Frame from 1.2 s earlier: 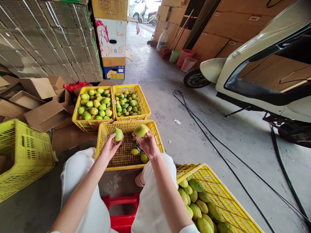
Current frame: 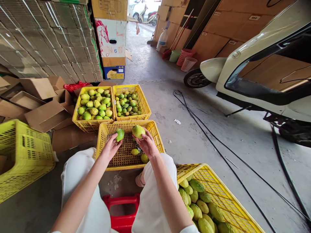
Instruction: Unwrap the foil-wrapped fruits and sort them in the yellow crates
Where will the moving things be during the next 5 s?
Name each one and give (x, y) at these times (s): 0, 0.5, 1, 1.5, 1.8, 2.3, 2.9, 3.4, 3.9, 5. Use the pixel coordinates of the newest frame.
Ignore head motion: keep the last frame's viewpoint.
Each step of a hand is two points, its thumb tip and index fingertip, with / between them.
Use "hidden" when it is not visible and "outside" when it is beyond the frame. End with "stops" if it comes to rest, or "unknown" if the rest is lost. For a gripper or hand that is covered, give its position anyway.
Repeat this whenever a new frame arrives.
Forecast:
green mango: (120, 135) (117, 135) (118, 135) (117, 135) (116, 135) (116, 134) (116, 135) (116, 134) (115, 134) (107, 142)
large yellowish mango: (138, 131) (138, 133) (139, 132) (137, 133) (138, 132) (137, 132) (137, 133) (135, 135) (134, 136) (126, 137)
left hand: (117, 135)/(118, 133) (114, 134)/(115, 133) (115, 134)/(116, 133) (114, 133)/(116, 134) (114, 133)/(115, 133) (114, 133)/(113, 131) (113, 133)/(115, 133) (114, 134)/(113, 133) (114, 135)/(114, 134) (109, 140)/(105, 141)
right hand: (141, 134)/(142, 129) (141, 133)/(140, 132) (141, 133)/(143, 130) (138, 136)/(142, 132) (142, 132)/(141, 130) (139, 135)/(140, 128) (138, 134)/(140, 130) (137, 134)/(136, 131) (135, 136)/(136, 131) (125, 134)/(126, 135)

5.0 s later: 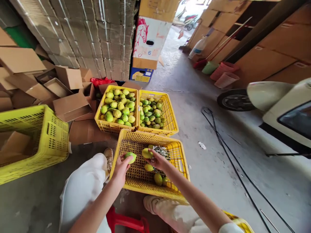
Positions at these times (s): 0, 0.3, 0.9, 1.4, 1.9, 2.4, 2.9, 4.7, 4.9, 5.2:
green mango: (130, 157) (131, 153) (133, 155) (155, 123) hidden hidden hidden hidden hidden hidden
large yellowish mango: (147, 153) (138, 102) hidden hidden hidden hidden hidden hidden hidden hidden
light yellow-green mango: hidden (151, 146) (151, 146) (151, 146) (151, 146) (151, 146) (154, 145) (141, 156) (139, 158) (136, 167)
left hand: (133, 156)/(127, 155) (133, 151)/(128, 151) (134, 153)/(129, 155) (152, 123)/(151, 123) (138, 154)/(136, 154) (139, 171)/(137, 169) (150, 156)/(155, 148) (143, 160)/(142, 156) (141, 163)/(140, 159) (136, 173)/(136, 169)
right hand: (147, 149)/(147, 150) (141, 107)/(140, 107) (174, 161)/(174, 160) (215, 232)/(202, 218) (174, 181)/(171, 177) (162, 153)/(159, 145) (163, 157)/(159, 155) (161, 164)/(160, 166) unknown

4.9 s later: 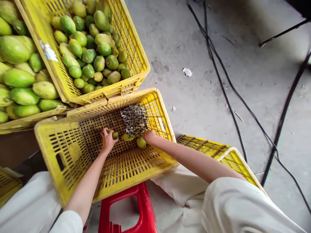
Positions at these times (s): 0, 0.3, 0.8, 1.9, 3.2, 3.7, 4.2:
light yellow-green mango: (112, 134) (112, 146) (112, 147) hidden outside outside outside
small darker green mango: hidden hidden hidden (131, 193) (116, 226) (114, 207) (120, 204)
left hand: (117, 138)/(114, 135) (116, 151)/(114, 147) (116, 152)/(113, 146) outside outside outside outside

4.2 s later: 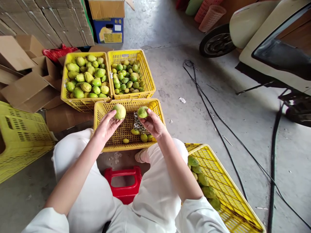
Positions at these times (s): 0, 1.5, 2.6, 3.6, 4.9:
left hand: (117, 110)/(115, 108) (121, 112)/(120, 113) (121, 114)/(119, 110) (116, 113)/(115, 113) (118, 113)/(118, 113)

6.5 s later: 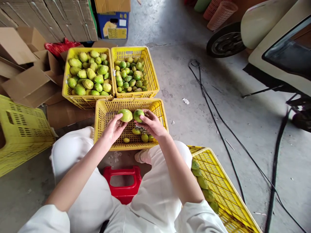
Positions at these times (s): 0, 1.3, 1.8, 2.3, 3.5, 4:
small darker green mango: (139, 115) (143, 112) (144, 110) (145, 110) (145, 111) (141, 113)
right hand: (140, 117)/(141, 112) (147, 111)/(145, 108) (148, 111)/(147, 110) (149, 110)/(146, 109) (148, 110)/(150, 106) (145, 111)/(144, 109)

